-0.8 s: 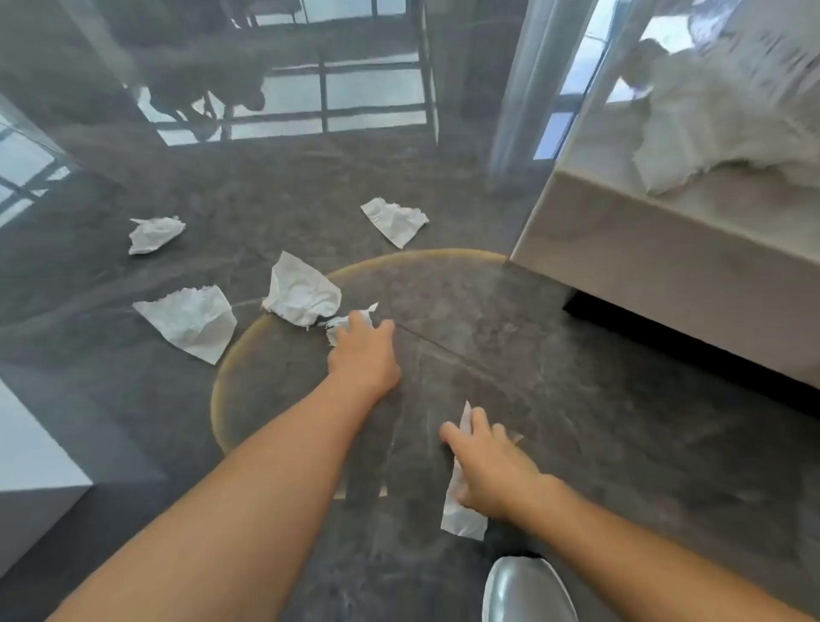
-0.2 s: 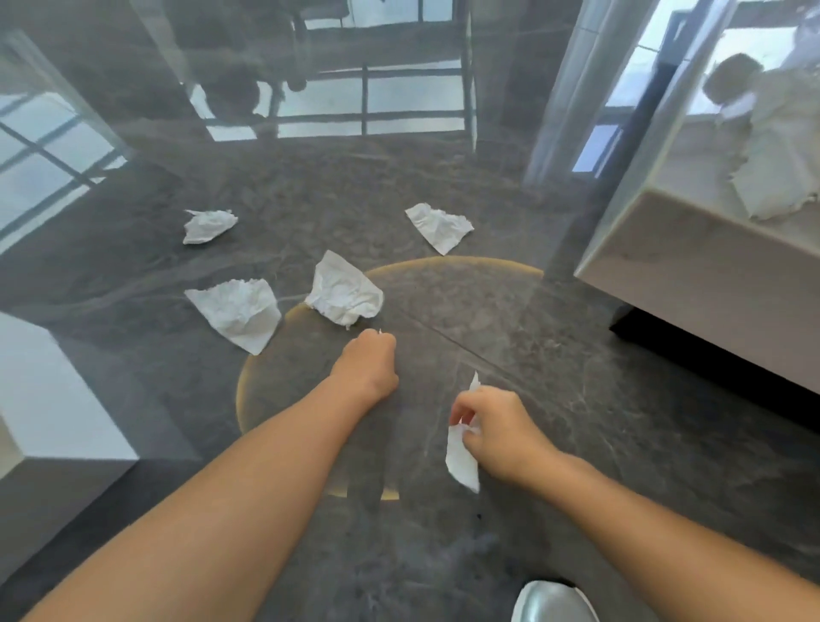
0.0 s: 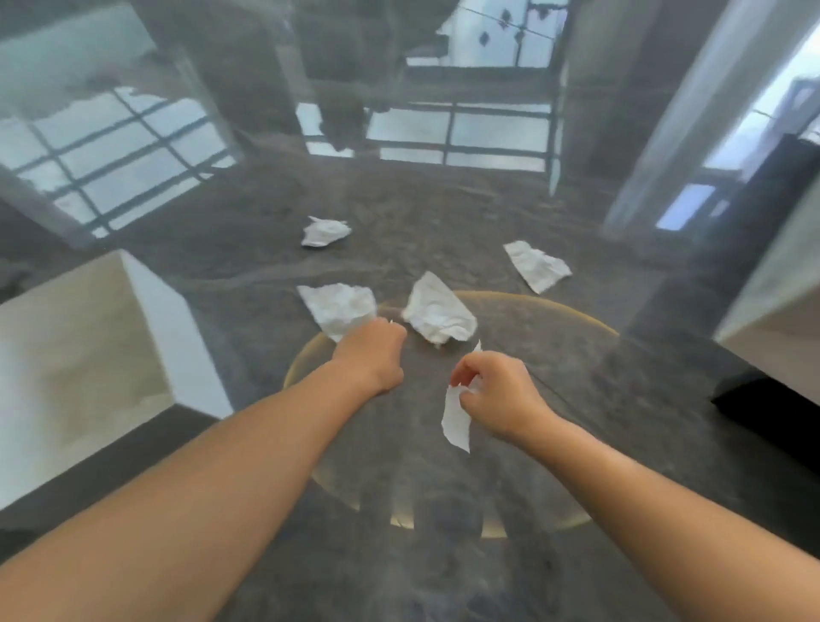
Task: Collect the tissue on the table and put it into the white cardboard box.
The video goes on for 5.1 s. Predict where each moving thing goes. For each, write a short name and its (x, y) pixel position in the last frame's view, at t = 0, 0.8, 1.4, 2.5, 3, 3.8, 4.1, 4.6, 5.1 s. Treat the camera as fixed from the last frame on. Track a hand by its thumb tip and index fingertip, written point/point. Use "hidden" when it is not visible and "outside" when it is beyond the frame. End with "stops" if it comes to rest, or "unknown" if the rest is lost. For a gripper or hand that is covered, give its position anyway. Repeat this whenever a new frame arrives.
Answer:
folded white tissue: (457, 413) (133, 413) (146, 408) (146, 408) (146, 408) (146, 408) hidden hidden hidden
wide crumpled white tissue: (337, 307) (337, 307) (337, 307) (341, 299) (303, 301) outside hidden hidden hidden
pointed crumpled white tissue: (438, 312) (438, 312) (438, 312) (423, 303) (386, 317) (94, 333) (75, 397) hidden hidden
left hand: (387, 359)/(395, 355) (27, 442)/(45, 422) (47, 410)/(56, 374) (366, 340)/(365, 320) (311, 333)/(314, 329) (23, 439)/(43, 419) (11, 467)/(24, 435) (86, 375)/(95, 350) (366, 302)/(364, 287)
right hand: (471, 393)/(453, 387) (116, 370)/(97, 376) (202, 322)/(180, 313) (429, 337)/(419, 316) (401, 329)/(393, 334) (103, 362)/(96, 360) (105, 405)/(81, 385) (176, 355)/(166, 334) (466, 276)/(470, 256)

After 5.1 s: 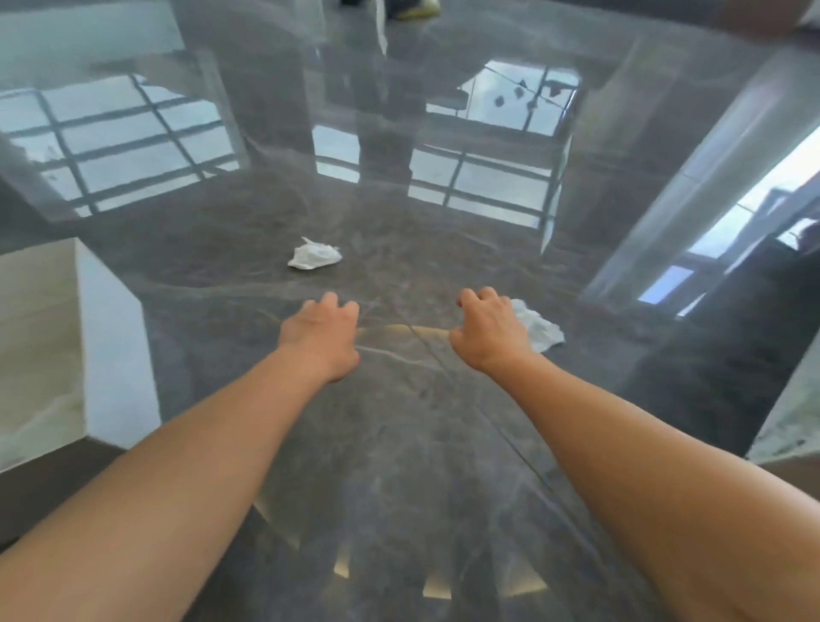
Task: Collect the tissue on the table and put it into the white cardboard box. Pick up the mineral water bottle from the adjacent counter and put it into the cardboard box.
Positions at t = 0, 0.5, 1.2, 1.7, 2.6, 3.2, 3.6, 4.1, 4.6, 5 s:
balled white tissue: (314, 255) (314, 255) (332, 265) (352, 291) outside hidden hidden hidden hidden hidden
long wrinkled white tissue: (537, 328) (526, 319) (518, 316) (452, 351) outside hidden hidden hidden hidden hidden
ragged white tissue: hidden hidden hidden hidden hidden outside outside outside (748, 309) (227, 243)
clear water bottle with red-and-white label: hidden hidden hidden hidden hidden outside outside outside outside (382, 244)
left hand: (345, 341)/(346, 323) (380, 295)/(380, 272) (333, 281)/(331, 268) (338, 300)/(346, 284) outside (343, 236)/(345, 231) (689, 270)/(698, 240) outside outside/(809, 252) (218, 209)/(217, 207)
right hand: (458, 329)/(465, 308) (500, 340)/(509, 326) (513, 337)/(518, 318) (463, 361)/(458, 355) outside (443, 239)/(435, 227) outside outside outside (303, 239)/(315, 195)

